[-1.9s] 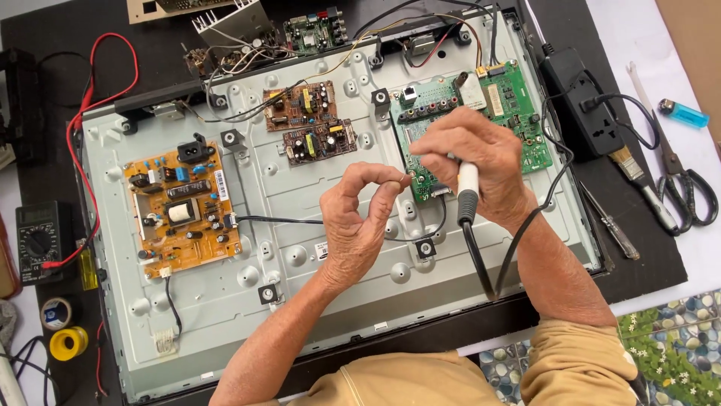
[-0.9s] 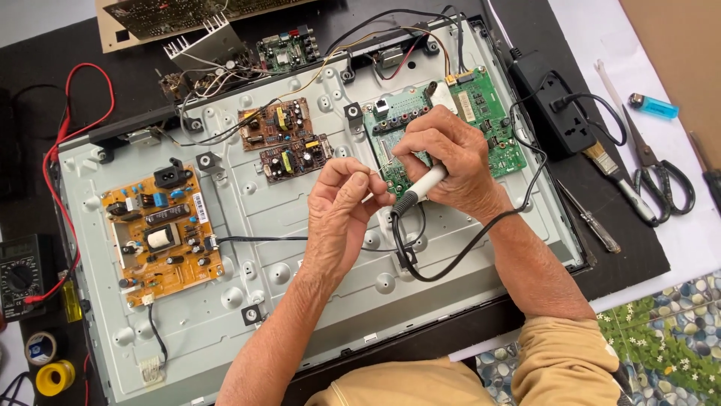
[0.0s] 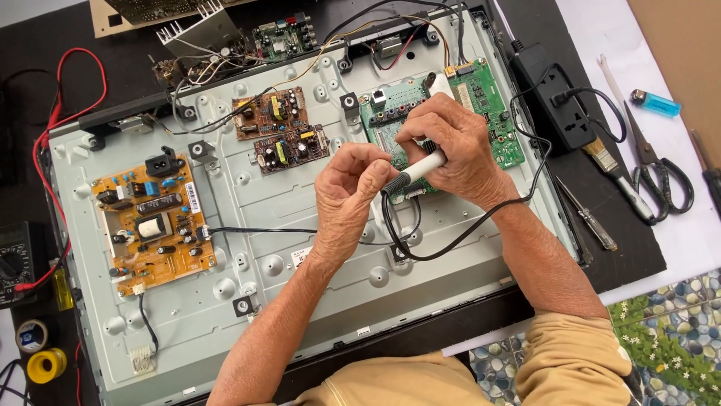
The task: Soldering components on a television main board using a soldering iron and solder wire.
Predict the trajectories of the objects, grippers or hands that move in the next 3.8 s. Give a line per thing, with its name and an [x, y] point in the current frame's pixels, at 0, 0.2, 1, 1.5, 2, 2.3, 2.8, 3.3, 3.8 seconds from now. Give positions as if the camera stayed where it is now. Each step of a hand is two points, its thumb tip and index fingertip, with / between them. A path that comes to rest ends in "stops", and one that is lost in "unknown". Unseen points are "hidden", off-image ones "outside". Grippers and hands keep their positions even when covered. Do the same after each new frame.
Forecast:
white and grey soldering iron: [428, 165] [431, 163] [423, 170] [516, 173] [477, 146] [479, 127] [491, 131] [485, 137] [478, 138]
thin solder wire: hidden hidden [386, 173] [381, 162] [376, 152] [389, 141] [391, 130] [395, 124] [395, 125]
left hand: [388, 160]/[388, 156] [387, 162]/[386, 159] [364, 148]/[370, 152] [356, 146]/[353, 147] [370, 152]/[367, 154] [381, 148]/[383, 149] [385, 137]/[384, 139] [388, 133]/[388, 136] [390, 131]/[389, 135]
right hand: [398, 129]/[400, 138] [400, 129]/[401, 139] [403, 133]/[400, 138] [491, 175]/[467, 121] [414, 124]/[426, 107] [425, 116]/[433, 90] [434, 120]/[448, 103] [434, 121]/[447, 114] [427, 121]/[441, 115]

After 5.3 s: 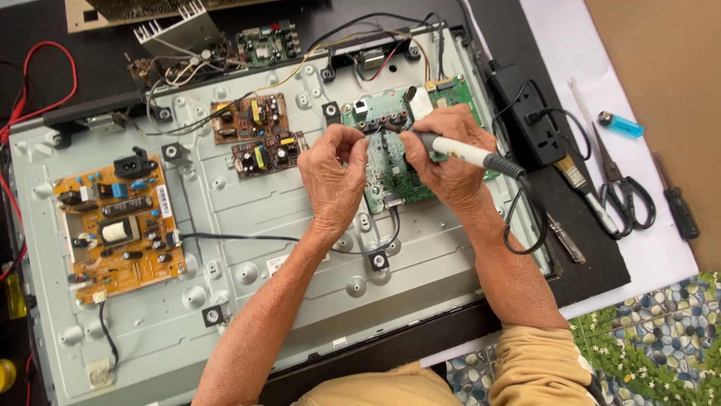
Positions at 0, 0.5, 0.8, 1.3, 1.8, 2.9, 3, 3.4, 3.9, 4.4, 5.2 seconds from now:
thin solder wire: [373, 133] [338, 147] [376, 141] [377, 134] stops
left hand: [366, 139]/[363, 142] [319, 142]/[324, 147] [366, 142]/[369, 145] [371, 140]/[369, 138] [371, 141]/[369, 140] [367, 135]/[366, 137] stops
right hand: [399, 133]/[415, 125] [404, 133]/[418, 128] [407, 128]/[421, 126] [401, 129]/[422, 122] [407, 130]/[423, 125] stops

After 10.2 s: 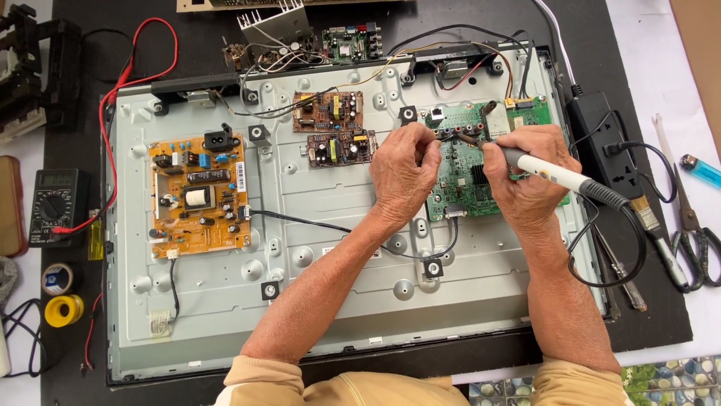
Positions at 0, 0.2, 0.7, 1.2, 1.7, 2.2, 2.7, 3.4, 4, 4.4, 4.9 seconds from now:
right hand: [481, 139]/[502, 139] [486, 142]/[505, 141] [492, 138]/[510, 137] [486, 149]/[503, 147] [487, 149]/[504, 147] [486, 149]/[501, 146] [487, 145]/[500, 145] [499, 141]/[502, 146] [499, 139]/[504, 143] [493, 144]/[500, 145] [492, 143]/[502, 146]

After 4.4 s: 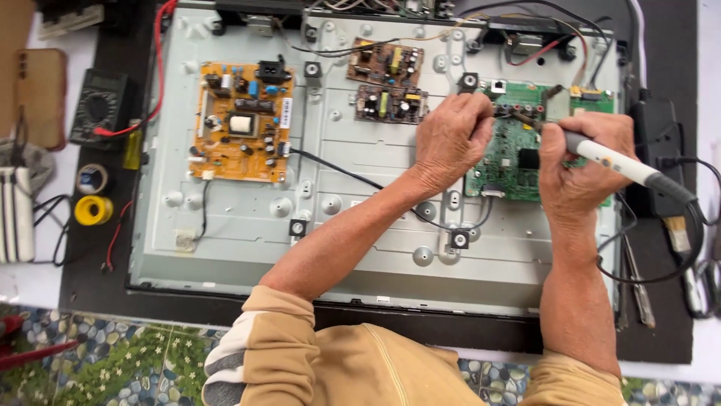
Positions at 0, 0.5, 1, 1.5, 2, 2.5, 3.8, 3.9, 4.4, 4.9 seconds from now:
right hand: [558, 119]/[564, 123] [557, 118]/[565, 125] [555, 121]/[565, 126] [559, 124]/[568, 127] [557, 120]/[565, 127] [555, 120]/[565, 127] [546, 123]/[560, 126] [545, 125]/[561, 126] stops

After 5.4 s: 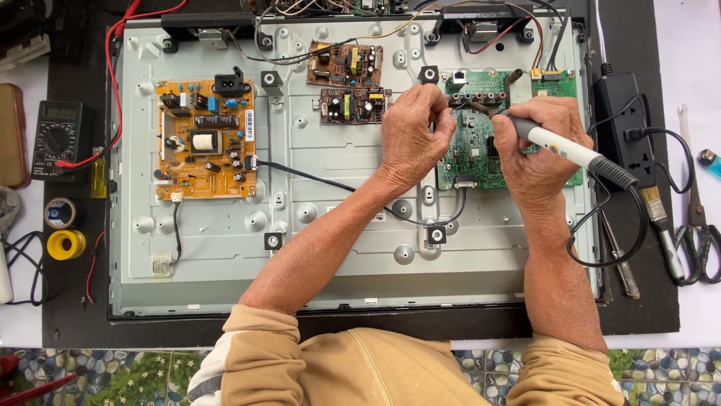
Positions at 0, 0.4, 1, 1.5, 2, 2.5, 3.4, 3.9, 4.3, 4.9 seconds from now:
right hand: [498, 113]/[518, 111] [498, 111]/[515, 112] [497, 113]/[513, 114] [498, 112]/[513, 113] [497, 113]/[513, 114] [498, 111]/[514, 113] [488, 113]/[512, 108] [489, 113]/[513, 109] [489, 116]/[513, 111] [484, 118]/[505, 111]

